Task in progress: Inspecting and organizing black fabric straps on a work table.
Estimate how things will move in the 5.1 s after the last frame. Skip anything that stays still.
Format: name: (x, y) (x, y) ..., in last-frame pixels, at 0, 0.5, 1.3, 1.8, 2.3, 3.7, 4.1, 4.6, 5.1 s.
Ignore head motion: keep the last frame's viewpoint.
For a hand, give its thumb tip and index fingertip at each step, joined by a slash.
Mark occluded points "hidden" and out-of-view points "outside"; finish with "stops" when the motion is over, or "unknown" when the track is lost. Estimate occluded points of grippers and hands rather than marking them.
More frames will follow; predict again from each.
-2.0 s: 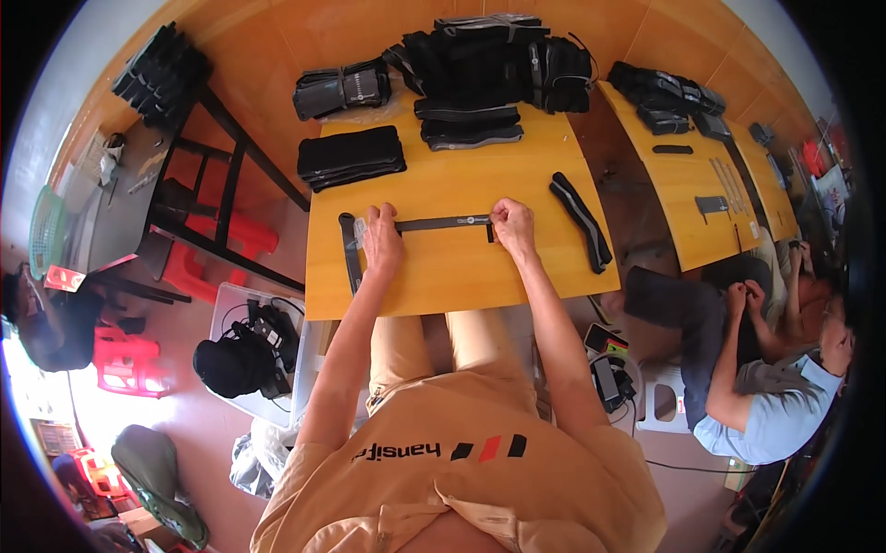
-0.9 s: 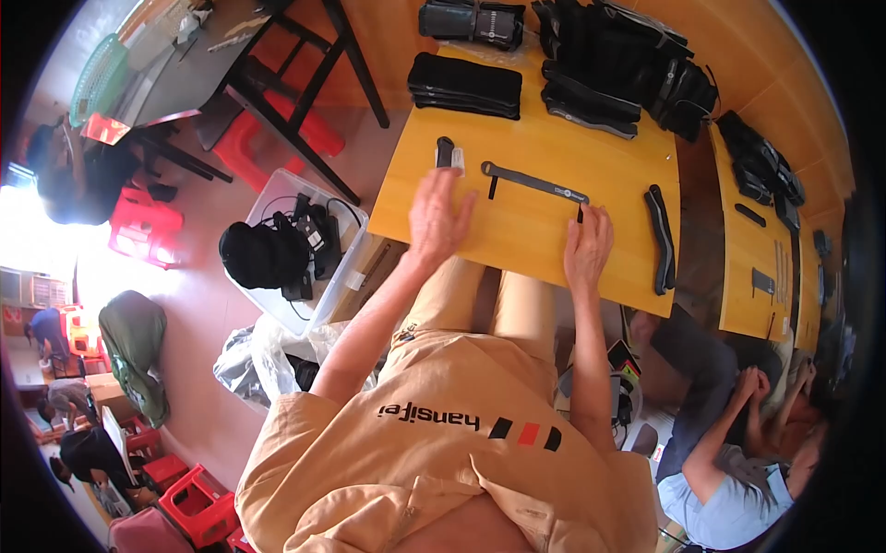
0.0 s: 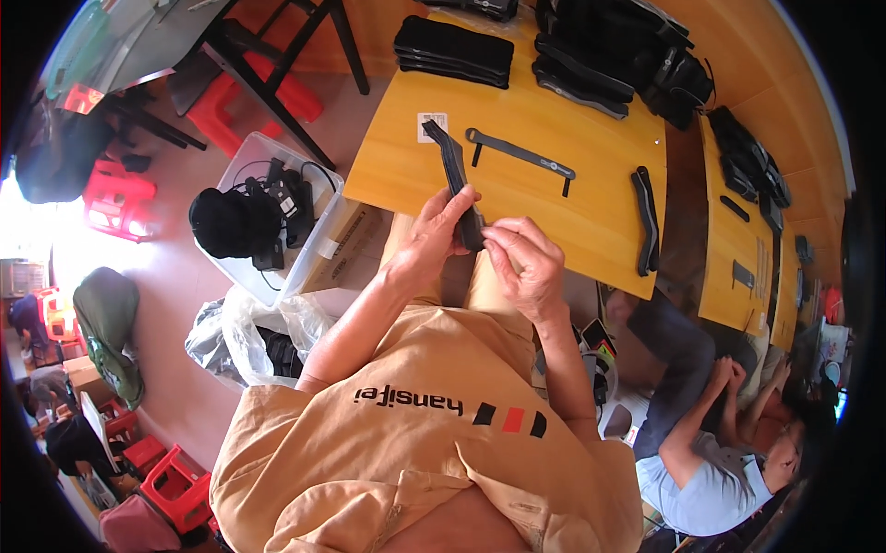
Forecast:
bundle of black straps: (455, 177) (472, 179) (476, 170) (477, 172) (468, 175) (460, 182) (449, 185) (503, 209) (498, 221)
black strap with white logo: hidden hidden hidden hidden hidden hidden hidden (521, 236) (542, 218)
left hand: (469, 191)/(474, 201) (498, 217)/(497, 211) (516, 233)/(504, 212) (518, 235)/(506, 215) (517, 246)/(504, 209) (508, 257)/(499, 229) (496, 258)/(493, 230) (491, 288)/(499, 263) (498, 249)/(518, 246)
right hand: (490, 240)/(490, 230) (519, 250)/(519, 239) (528, 257)/(527, 245) (528, 254)/(529, 246) (527, 253)/(529, 243) (519, 265)/(519, 250) (511, 258)/(510, 248) (547, 219)/(547, 212) (517, 245)/(518, 243)

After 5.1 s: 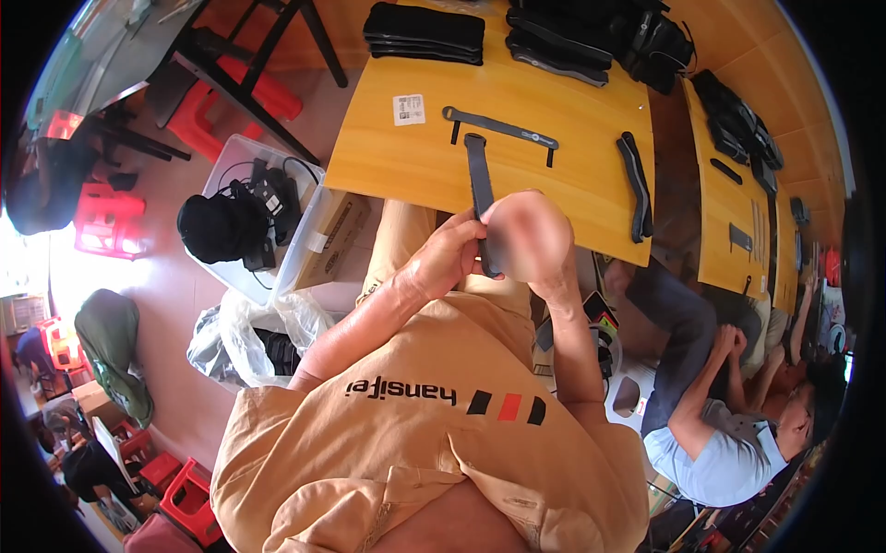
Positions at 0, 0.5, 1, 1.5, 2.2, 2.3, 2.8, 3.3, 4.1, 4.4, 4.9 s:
bundle of black straps: (482, 196) (518, 201) (409, 182) (400, 146) (389, 136) stops
black strap with white logo: (526, 189) (545, 170) (671, 104) (572, 190) (490, 211) (485, 204) (495, 145) (499, 139) stops
left hand: (484, 225)/(505, 221) (509, 243)/(514, 249) (401, 215)/(413, 222) (397, 174)/(378, 148) (484, 213)/(477, 213) (472, 205)/(465, 205) (466, 135)/(459, 137) (460, 126)/(452, 127) (453, 127)/(440, 126) stops
right hand: (502, 217)/(504, 215) (592, 117)/(582, 118) (705, 90)/(698, 86) (631, 169)/(625, 156) (536, 218)/(528, 207) (535, 216)/(530, 209) (549, 159)/(552, 163) (554, 152)/(553, 153) unknown

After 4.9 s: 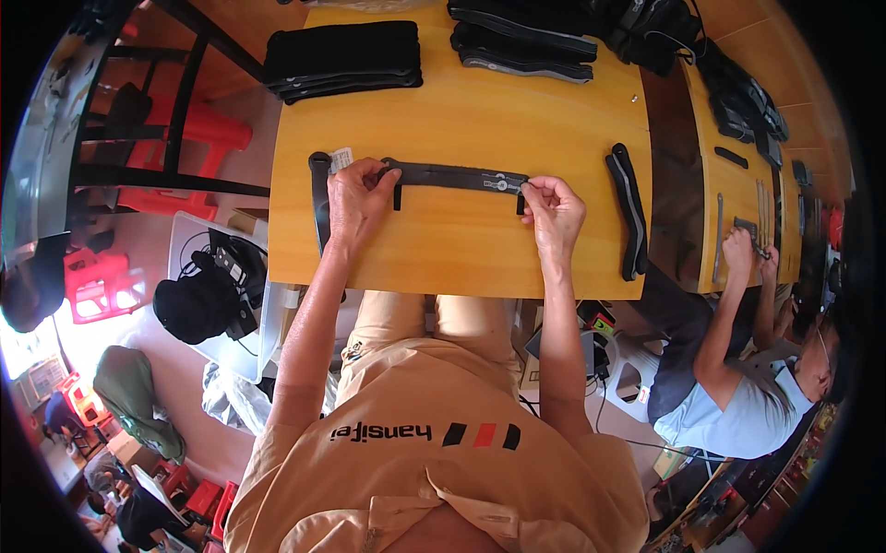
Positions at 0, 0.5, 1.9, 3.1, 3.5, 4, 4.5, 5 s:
left hand: (395, 173)/(383, 174) (394, 173)/(383, 174) (393, 171)/(383, 174) (393, 170)/(383, 173) (394, 171)/(383, 174) (396, 168)/(384, 171) (395, 165)/(381, 167) (390, 158)/(373, 149)

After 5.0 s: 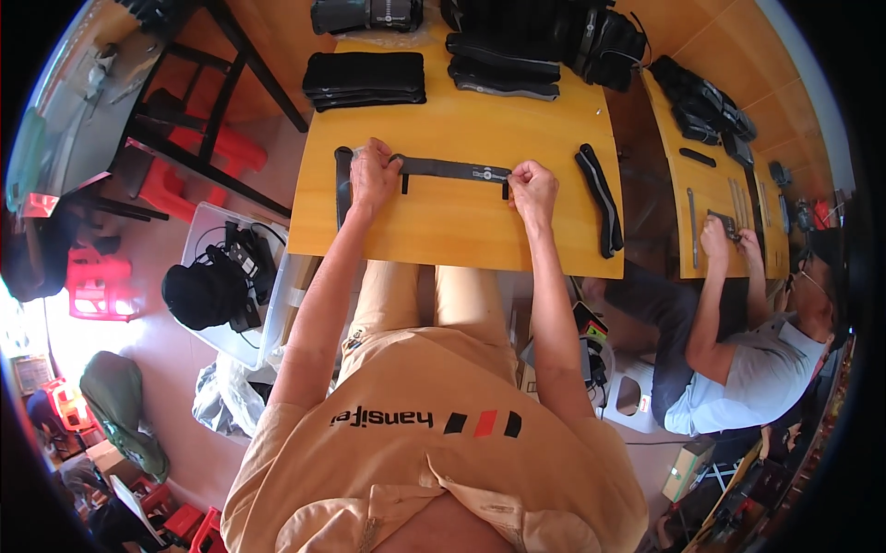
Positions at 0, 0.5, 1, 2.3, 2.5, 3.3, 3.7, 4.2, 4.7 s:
bundle of black straps: (342, 194) (342, 194) (342, 194) (334, 213) (353, 230) (371, 220) (369, 223) (380, 218) (376, 209)
left hand: (398, 163)/(384, 156) (458, 208)/(447, 166) (462, 213)/(452, 167) (350, 227)/(340, 227) (369, 236)/(369, 243) (400, 252)/(407, 244) (401, 261)/(403, 249) (404, 255)/(410, 244) (414, 261)/(409, 246)
right hand: (514, 174)/(513, 175) (494, 201)/(497, 178) (484, 200)/(493, 174) (465, 237)/(464, 224) (400, 284)/(398, 258) (428, 276)/(424, 266) (426, 285)/(421, 275) (431, 275)/(423, 271) (433, 277)/(428, 271)

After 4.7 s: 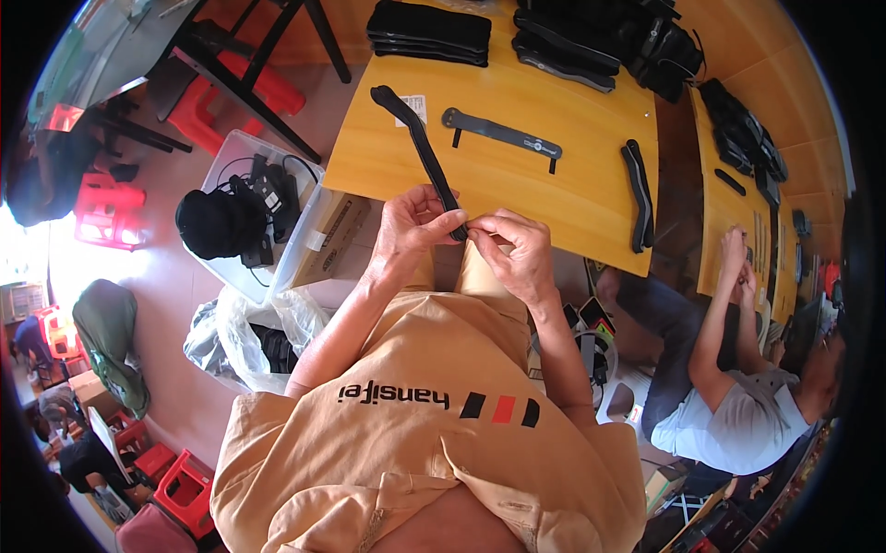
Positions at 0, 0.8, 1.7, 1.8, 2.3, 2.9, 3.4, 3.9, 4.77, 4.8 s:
bundle of black straps: (426, 155) (425, 160) (421, 158) (421, 155) (420, 160) (417, 181) (424, 177) (429, 200) stops
left hand: (460, 211)/(456, 197) (461, 223)/(453, 203) (464, 229)/(463, 206) (464, 230)/(463, 205) (453, 231)/(459, 208) (452, 232)/(458, 218) (461, 239)/(466, 221) (455, 252)/(465, 238) (461, 260)/(470, 248) (460, 261)/(469, 250)
right hand: (475, 232)/(472, 225) (471, 236)/(473, 232) (474, 227)/(476, 221) (474, 227)/(476, 221) (460, 233)/(467, 228) (466, 242)/(468, 224) (474, 241)/(474, 231) (469, 250)/(468, 241) (471, 257)/(472, 254) (471, 257)/(472, 254)

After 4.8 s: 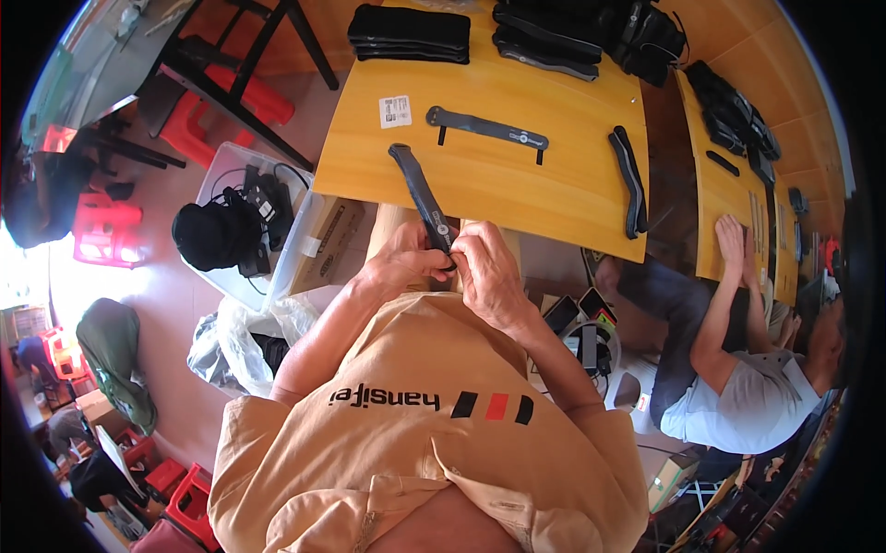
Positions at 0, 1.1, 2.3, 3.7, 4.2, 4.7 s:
bundle of black straps: (421, 198) (433, 181) (358, 153) (391, 101) stops
black strap with white logo: hidden (452, 223) (609, 142) (482, 147) stops
left hand: (450, 257)/(459, 245) (450, 232)/(463, 220) (356, 158)/(356, 159) (437, 134)/(435, 141) (435, 127)/(425, 126) (434, 129)/(424, 128)
right hand: (460, 251)/(461, 248) (458, 224)/(451, 216) (685, 127)/(666, 121) (542, 162)/(542, 162) (540, 154)/(543, 152) (541, 154)/(545, 151)

